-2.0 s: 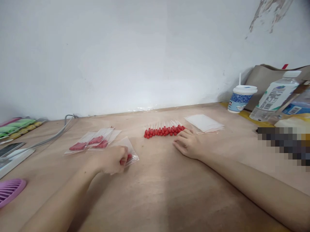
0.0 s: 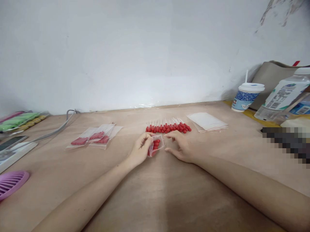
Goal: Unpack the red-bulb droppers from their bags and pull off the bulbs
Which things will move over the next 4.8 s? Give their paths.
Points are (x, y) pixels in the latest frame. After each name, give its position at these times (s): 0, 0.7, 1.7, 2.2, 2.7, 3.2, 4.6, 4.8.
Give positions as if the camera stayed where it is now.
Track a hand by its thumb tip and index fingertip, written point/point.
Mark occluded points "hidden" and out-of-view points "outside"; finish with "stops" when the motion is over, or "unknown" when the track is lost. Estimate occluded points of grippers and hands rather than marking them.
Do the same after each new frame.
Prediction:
clear zip bag for droppers: (155, 145) (168, 146) (166, 147) stops
bunch of red-bulb droppers: hidden (165, 142) (160, 145) (156, 145) (142, 141) (129, 128) (139, 129) (141, 129)
left hand: (154, 137)/(152, 142) (155, 146)/(151, 142) (159, 150)/(161, 141) (157, 146)/(161, 142) (140, 143)/(142, 139) (132, 128)/(130, 126) (142, 127)/(139, 127) (145, 128)/(142, 127)
right hand: (167, 149)/(165, 139) (175, 139)/(175, 132) (172, 156)/(168, 145) stops

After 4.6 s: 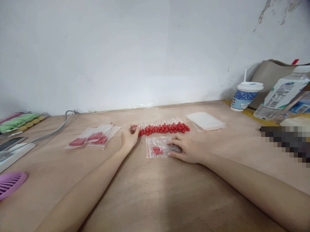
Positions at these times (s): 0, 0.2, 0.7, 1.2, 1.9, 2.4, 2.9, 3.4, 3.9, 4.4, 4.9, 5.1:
clear zip bag for droppers: (163, 147) (164, 147) (163, 147) (163, 147) (165, 149) (165, 149) (163, 147) (163, 148) (163, 148) (164, 149) (164, 152) (167, 154)
bunch of red-bulb droppers: (161, 150) (161, 150) (161, 150) (161, 150) (162, 152) (156, 147) (124, 116) (154, 122) (151, 122) (153, 126) hidden hidden
left hand: (140, 127)/(138, 127) (144, 128)/(140, 127) (139, 128)/(139, 129) (138, 129)/(138, 129) (158, 156)/(161, 150) (152, 150)/(152, 146) (120, 119)/(120, 114) (152, 124)/(159, 122) (154, 122)/(154, 120) (160, 126)/(158, 120) (155, 163)/(160, 147) (153, 164)/(160, 150)

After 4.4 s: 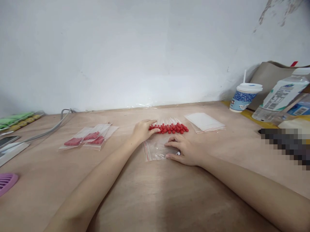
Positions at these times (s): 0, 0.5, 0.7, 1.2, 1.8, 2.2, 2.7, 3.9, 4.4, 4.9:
clear zip bag for droppers: (161, 150) (162, 154) (165, 156) (168, 157) (206, 123) stops
clear zip bag for droppers: (95, 134) (95, 134) (95, 134) (95, 134) (95, 134) (92, 136) (92, 138) (168, 151) (165, 150) (168, 150)
left hand: (158, 127)/(157, 121) (152, 164)/(157, 148) (150, 166)/(158, 152) (147, 156)/(152, 144) (147, 155)/(150, 142) (118, 136)/(115, 128) (109, 137)/(103, 137) (151, 140)/(151, 140) (149, 150)/(150, 149) (153, 149)/(152, 153)
right hand: (168, 157)/(165, 146) (169, 161)/(163, 145) (170, 153)/(167, 148) (171, 145)/(174, 146) (212, 119)/(215, 115) (170, 151)/(169, 149) (171, 149)/(170, 148) (177, 142)/(177, 134) (158, 152)/(157, 148) (159, 147)/(157, 147)

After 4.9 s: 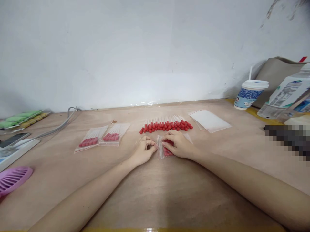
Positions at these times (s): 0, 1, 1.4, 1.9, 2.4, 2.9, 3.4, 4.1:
left hand: (157, 145)/(157, 149) (159, 146)/(160, 148) (156, 146)/(156, 151) (154, 146)/(154, 151) (153, 148)/(157, 146) (165, 153)/(165, 145) (164, 151)/(163, 149) (165, 158)/(165, 151)
right hand: (164, 143)/(161, 143) (160, 144)/(156, 146) (162, 144)/(157, 146) (165, 141)/(164, 144) (174, 146)/(176, 143) (179, 154)/(175, 144) stops

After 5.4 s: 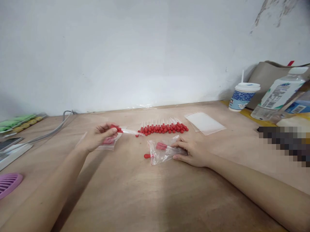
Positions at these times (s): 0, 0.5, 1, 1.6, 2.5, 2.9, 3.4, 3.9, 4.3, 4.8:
bunch of red-bulb droppers: (124, 130) (134, 126) (135, 129) (137, 130) (137, 130) (137, 130) (137, 130) (137, 130) hidden hidden
bunch of red-bulb droppers: (165, 147) (165, 147) (165, 147) (165, 147) (165, 147) (163, 149) (162, 153) (158, 150) (127, 130) (143, 122)
left hand: (118, 129)/(119, 128) (136, 128)/(134, 128) (140, 128)/(138, 132) (135, 127)/(136, 129) (155, 151)/(157, 146) (161, 154)/(163, 143) (161, 158)/(161, 146) (157, 153)/(158, 148) (121, 130)/(123, 128) (143, 121)/(144, 121)

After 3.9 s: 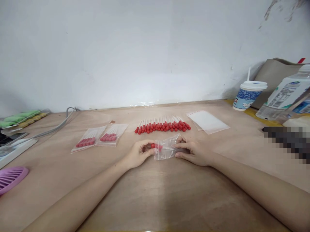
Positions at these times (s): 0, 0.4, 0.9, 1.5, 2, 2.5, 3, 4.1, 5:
bunch of red-bulb droppers: (160, 148) (128, 127) (145, 119) (145, 124) (142, 126) (143, 125) (136, 122) (141, 127) (141, 127)
left hand: (158, 151)/(160, 146) (123, 127)/(125, 125) (144, 119)/(146, 119) (146, 124)/(148, 123) (147, 141)/(149, 138) (154, 126)/(154, 124) (135, 125)/(136, 122) (155, 161)/(163, 148) (151, 157)/(154, 147)
right hand: (178, 155)/(172, 150) (177, 155)/(171, 148) (178, 156)/(172, 149) (177, 155)/(171, 148) (177, 155)/(171, 148) (177, 155)/(172, 148) (177, 155)/(172, 148) (177, 166)/(167, 144) (176, 154)/(172, 151)

